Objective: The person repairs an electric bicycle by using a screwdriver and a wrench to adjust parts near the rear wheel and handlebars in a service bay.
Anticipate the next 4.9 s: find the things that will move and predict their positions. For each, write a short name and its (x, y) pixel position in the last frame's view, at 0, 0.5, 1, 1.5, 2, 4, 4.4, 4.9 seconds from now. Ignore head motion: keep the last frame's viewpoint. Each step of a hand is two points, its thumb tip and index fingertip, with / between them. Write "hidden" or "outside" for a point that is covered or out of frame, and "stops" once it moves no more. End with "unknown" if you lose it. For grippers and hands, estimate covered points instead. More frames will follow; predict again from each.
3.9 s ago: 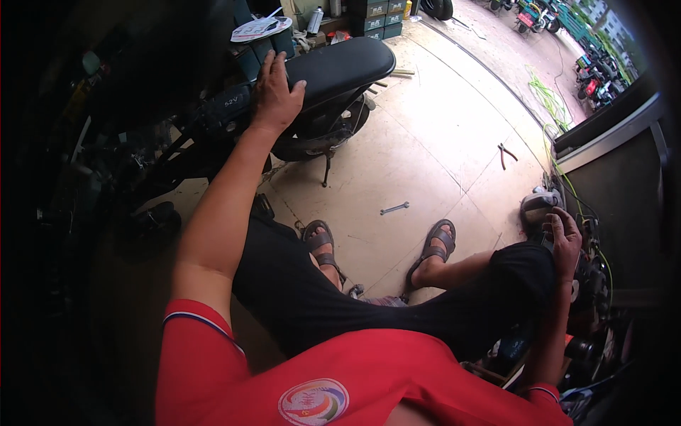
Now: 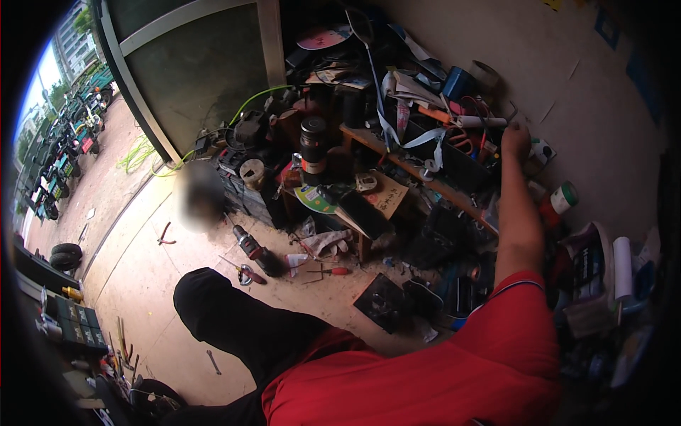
right hand: (512, 123)/(512, 129) (456, 103)/(480, 102) (430, 118)/(448, 105) (302, 314)/(298, 303) (301, 315)/(300, 311) (156, 306)/(155, 302) (126, 329)/(126, 327) (116, 353)/(114, 349)

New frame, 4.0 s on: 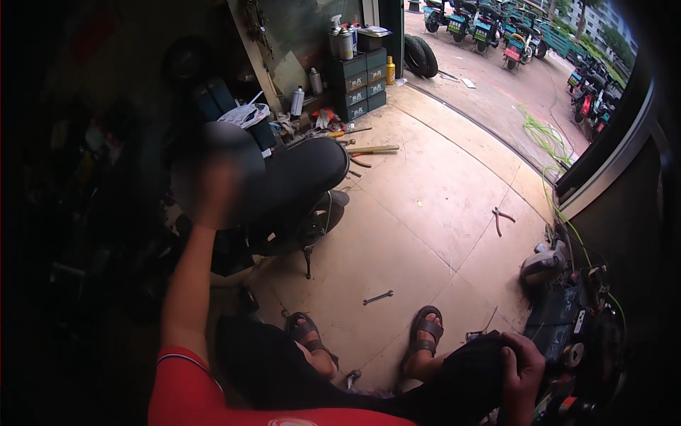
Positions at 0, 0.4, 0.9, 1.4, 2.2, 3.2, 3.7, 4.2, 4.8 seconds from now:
small red T-handle hex key: hidden hidden hidden hidden (333, 133) (389, 141) (404, 112) (439, 45) (163, 53)
left hand: (224, 174)/(223, 166) (214, 183)/(226, 182) (226, 177)/(232, 173) (220, 193)/(222, 189) (221, 182)/(224, 185) (233, 187)/(223, 184) (265, 314)/(245, 297) (52, 220)/(62, 241) unknown
right hand: (509, 349)/(508, 337) (421, 216)/(420, 210) (347, 150)/(349, 145) (345, 158)/(344, 155) (334, 135)/(333, 135) (379, 135)/(382, 142) (525, 209)/(522, 206) (454, 42)/(448, 53) (152, 47)/(172, 63)

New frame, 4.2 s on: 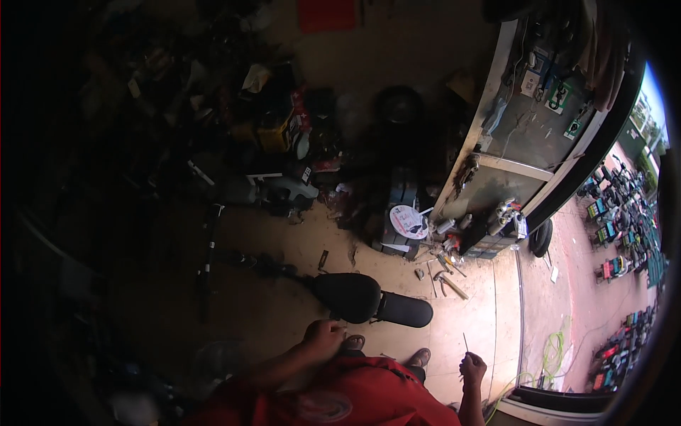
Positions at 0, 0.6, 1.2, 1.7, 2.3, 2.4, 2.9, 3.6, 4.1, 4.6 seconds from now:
small red T-handle hex key: (467, 351) (409, 332) (343, 296) (282, 256) (236, 210) (227, 215) (215, 231) (208, 211) (200, 185) (181, 178)
long red T-handle hex key: hidden hidden hidden hidden hidden hidden hidden (270, 119) (267, 114) (185, 173)
left hand: (343, 329)/(339, 330) (254, 328)/(238, 315) (201, 293)/(185, 278) (189, 276)/(183, 267) (184, 282)/(185, 267) (180, 281)/(185, 265) (189, 236)/(199, 231) (261, 120)/(265, 117) (261, 112)/(262, 112) (182, 173)/(177, 182)
right hand: (467, 357)/(467, 354) (407, 339)/(408, 330) (333, 305)/(333, 302) (279, 273)/(286, 266) (228, 230)/(237, 223) (220, 233)/(228, 228) (207, 242)/(209, 240) (194, 216)/(198, 212) (191, 186)/(194, 183) (164, 182)/(170, 183)

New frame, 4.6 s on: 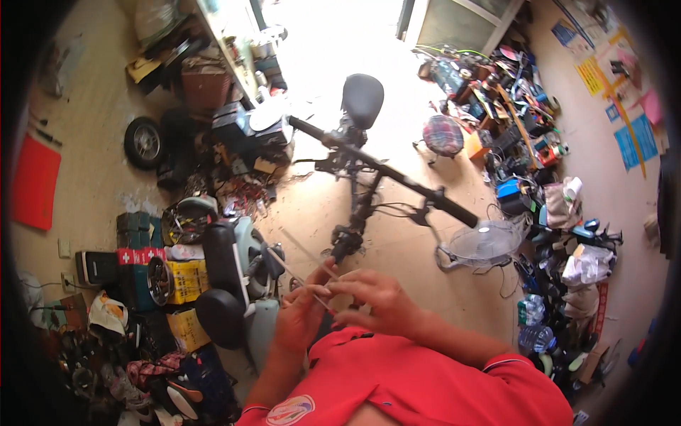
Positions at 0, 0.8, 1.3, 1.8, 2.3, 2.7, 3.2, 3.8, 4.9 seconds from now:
small red T-handle hex key: (316, 259) (465, 134) (458, 101) (447, 66) (442, 59) (431, 79) hidden hidden hidden
long red T-handle hex key: (298, 278) (477, 122) (455, 93) (406, 62) (388, 45) (387, 63) (386, 80) (379, 78) (371, 103)
left hand: (300, 288)/(323, 292) (492, 142)/(492, 142) (467, 105)/(464, 105) (417, 71)/(419, 73) (399, 49)/(400, 51) (395, 83)/(394, 83) (394, 87)/(393, 88) (382, 71)/(383, 71) (365, 106)/(364, 105)
right hand: (342, 313)/(339, 282) (491, 171)/(490, 150) (481, 115)/(476, 108) (452, 67)/(447, 66) (442, 58)/(441, 56) (429, 83)/(430, 82) (420, 94)/(420, 93) (392, 70)/(387, 70) (383, 99)/(383, 99)

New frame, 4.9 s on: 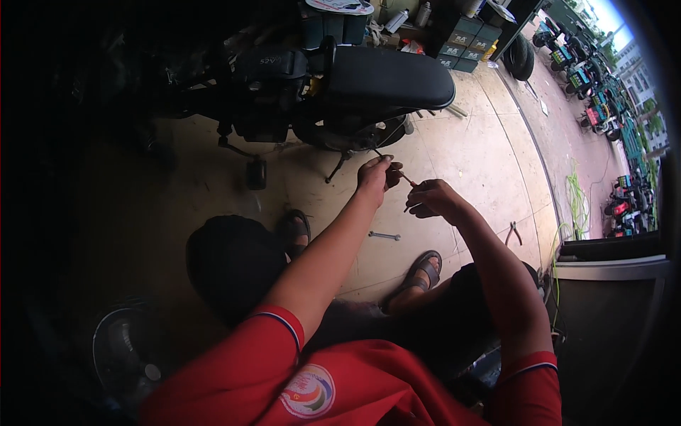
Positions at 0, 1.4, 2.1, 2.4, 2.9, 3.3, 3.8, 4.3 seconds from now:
long red T-handle hex key: (398, 171) (332, 153) (331, 152) (334, 152) (334, 151) (329, 155) (333, 158) (325, 167)
left hand: (387, 157)/(392, 157) (345, 151)/(338, 144) (344, 149)/(338, 143) (348, 150)/(341, 143) (347, 150)/(339, 143) (335, 155)/(329, 152) (321, 160)/(318, 156) (309, 176)/(296, 166)
right hand: (410, 195)/(411, 198) (345, 155)/(339, 151) stops

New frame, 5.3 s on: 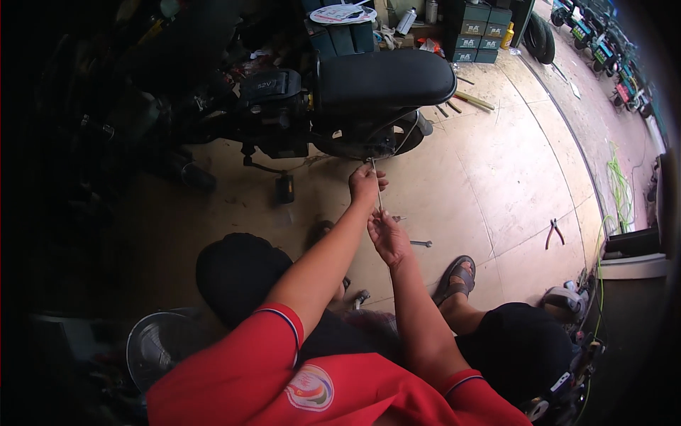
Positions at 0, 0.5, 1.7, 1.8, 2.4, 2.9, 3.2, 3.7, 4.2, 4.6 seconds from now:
long red T-handle hex key: (378, 192) (374, 184) (389, 187) (390, 186) (387, 187) (391, 186) (382, 185) (380, 188) (385, 187) (372, 186)
left hand: (371, 169)/(373, 166) (372, 159)/(375, 151) (385, 162)/(388, 164) (386, 161)/(389, 163) (386, 163)/(391, 162) (390, 165)/(394, 163) (386, 164)/(390, 166) stops
right hand: (386, 210)/(380, 209) (379, 205)/(373, 204) (388, 213)/(373, 217) (394, 215)/(371, 220) (394, 214)/(370, 215) (378, 217)/(366, 221) (383, 207)/(373, 207) (400, 210)/(364, 208) (379, 224)/(373, 225) (375, 213)/(386, 205)

